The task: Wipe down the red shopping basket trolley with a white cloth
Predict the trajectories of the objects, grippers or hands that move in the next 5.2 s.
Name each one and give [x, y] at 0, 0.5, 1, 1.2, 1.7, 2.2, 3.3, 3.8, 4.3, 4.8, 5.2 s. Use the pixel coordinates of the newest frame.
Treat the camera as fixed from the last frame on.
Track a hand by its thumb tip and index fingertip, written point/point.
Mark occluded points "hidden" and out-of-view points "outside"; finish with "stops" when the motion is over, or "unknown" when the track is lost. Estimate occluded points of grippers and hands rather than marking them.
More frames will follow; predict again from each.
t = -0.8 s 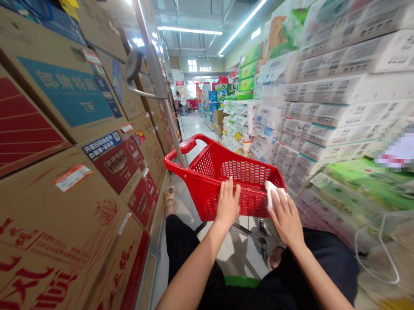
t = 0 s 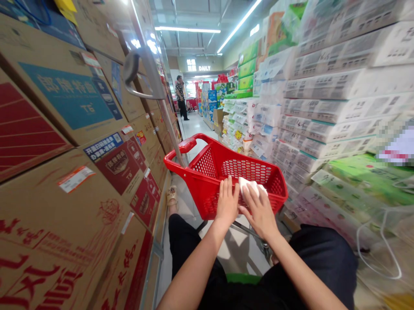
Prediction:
white cloth: [246, 185] [268, 189] [271, 192] [264, 189] [269, 191] [261, 204] [253, 201] [243, 214] [247, 202] [250, 196] [242, 201]
left hand: [238, 203]/[238, 184] [239, 204]/[238, 184] [234, 200]/[239, 183] [244, 202]/[244, 184] [246, 205]/[255, 189] [238, 201]/[238, 196] [235, 199]/[238, 195] [231, 201]/[237, 194] [228, 198]/[234, 191] [239, 214]/[237, 188] [236, 210]/[236, 184]
right hand: [244, 206]/[247, 187] [261, 206]/[265, 188] [274, 203]/[272, 188] [265, 206]/[266, 190] [272, 205]/[272, 189] [268, 212]/[259, 199] [259, 208]/[252, 197] [246, 217]/[240, 208] [251, 208]/[245, 197] [256, 210]/[250, 197] [243, 217]/[237, 203]

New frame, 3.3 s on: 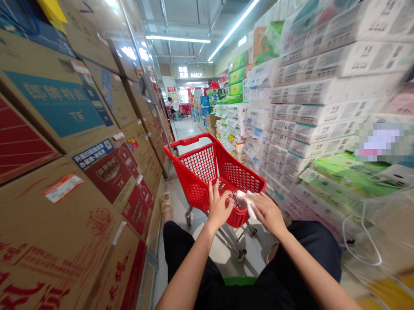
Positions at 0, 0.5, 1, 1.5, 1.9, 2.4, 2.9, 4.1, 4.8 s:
white cloth: [246, 201] [238, 214] [241, 202] [244, 196] [236, 201] [236, 202] [237, 201] [239, 196] [240, 196]
left hand: [230, 201]/[232, 196] [226, 202]/[231, 195] [223, 200]/[228, 193] [234, 214]/[231, 189] [231, 211]/[229, 185] [231, 210]/[230, 186] [232, 210]/[231, 188] [232, 211]/[229, 202] [228, 212]/[225, 206]
right hand: [253, 208]/[245, 197] [240, 217]/[235, 208] [245, 208]/[239, 198] [250, 210]/[243, 197] [238, 218]/[231, 204] [237, 223]/[232, 206] [237, 225]/[234, 205] [238, 219]/[238, 199] [244, 214]/[241, 197]

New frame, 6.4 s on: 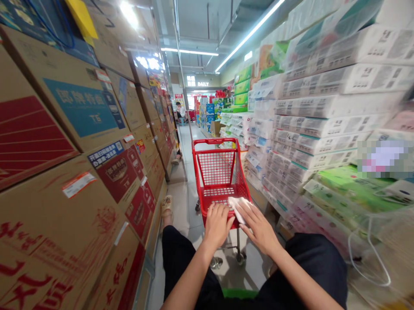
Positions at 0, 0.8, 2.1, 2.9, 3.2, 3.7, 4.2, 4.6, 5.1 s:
red shopping basket trolley: [220, 183] [222, 183] [226, 183] [224, 184] [224, 183] [226, 184] [230, 184] [232, 182] [234, 182]
white cloth: [236, 207] [247, 195] [242, 200] [239, 199] [239, 193] [238, 194] [239, 194] [226, 197] [219, 201]
left hand: [234, 216]/[233, 210] [237, 218]/[235, 210] [226, 213]/[222, 214] [222, 212]/[217, 215] [220, 210]/[214, 215] [213, 209]/[213, 213] [237, 218]/[235, 221] [223, 215]/[225, 211] [220, 210]/[220, 211]
right hand: [243, 225]/[238, 207] [245, 208]/[243, 194] [241, 216]/[241, 198] [240, 213]/[238, 196] [239, 208]/[235, 194] [243, 205]/[237, 193] [245, 204]/[238, 195] [231, 211]/[226, 202] [225, 214]/[220, 202]

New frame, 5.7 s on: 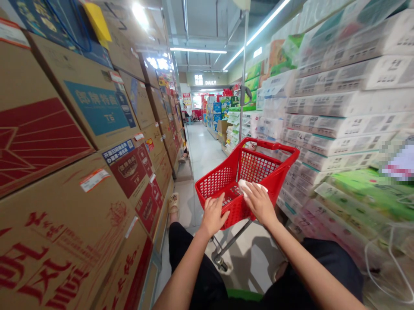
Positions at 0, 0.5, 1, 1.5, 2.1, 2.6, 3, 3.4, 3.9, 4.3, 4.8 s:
white cloth: [246, 187] [244, 189] [230, 200] [227, 206] [238, 189] [249, 193] [243, 188] [263, 177] [261, 178] [271, 172] [234, 193]
left hand: [228, 211]/[226, 195] [226, 211]/[221, 189] [225, 212]/[220, 190] [224, 212]/[221, 190] [226, 205]/[223, 193] [223, 209]/[224, 195] [225, 208]/[228, 191] stops
right hand: [247, 199]/[242, 187] [245, 203]/[241, 190] [232, 216]/[228, 199] [225, 216]/[219, 203] [236, 205]/[235, 189] [250, 193]/[245, 182] [243, 203]/[241, 188] [259, 192]/[260, 179] [260, 189]/[261, 177] [271, 184]/[269, 173] [241, 205]/[237, 190]

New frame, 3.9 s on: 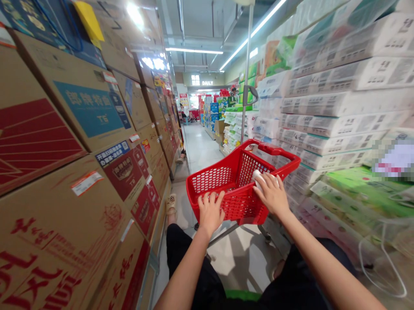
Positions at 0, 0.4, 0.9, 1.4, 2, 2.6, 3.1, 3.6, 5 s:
white cloth: [257, 177] [267, 172] [230, 193] [232, 192] [242, 188] [252, 182] [250, 190] [236, 201] [245, 191]
left hand: [222, 209]/[224, 192] [222, 210]/[224, 192] [222, 212]/[222, 191] [227, 213]/[225, 192] [228, 213]/[227, 193] [228, 213]/[228, 193] [227, 214]/[227, 193] [230, 214]/[231, 194] [233, 214]/[229, 204]
right hand: [257, 188]/[257, 176] [268, 183]/[265, 172] [238, 205]/[233, 190] [235, 205]/[233, 190] [242, 200]/[241, 186] [252, 193]/[249, 182] [250, 194]/[245, 184] [240, 204]/[235, 193] [249, 202]/[245, 194]

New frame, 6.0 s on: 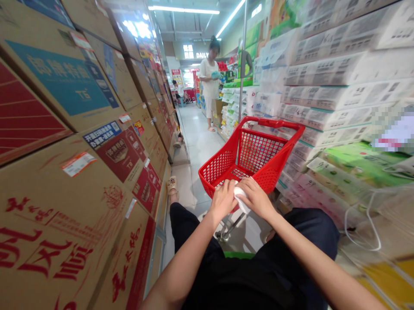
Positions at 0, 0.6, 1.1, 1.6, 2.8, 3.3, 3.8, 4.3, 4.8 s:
red shopping basket trolley: [246, 164] [246, 165] [246, 165] [245, 165] [245, 166] [245, 165] [243, 165] [239, 165] [238, 165]
white cloth: [240, 196] [234, 202] [239, 191] [242, 185] [239, 200] [258, 180] [234, 187] [247, 170] [259, 167]
left hand: [236, 198]/[237, 183] [237, 208]/[229, 197] [239, 211]/[230, 195] [239, 210]/[229, 193] [236, 207]/[232, 195] [231, 193]/[224, 199] [235, 189]/[227, 184] [223, 189]/[220, 191] [222, 189]/[219, 191]
right hand: [239, 196]/[234, 186] [237, 207]/[233, 199] [247, 200]/[243, 191] [253, 190]/[249, 184] [244, 199]/[236, 191] [262, 178]/[256, 171] [242, 191]/[231, 182] [258, 177]/[248, 168] [265, 167]/[258, 159]

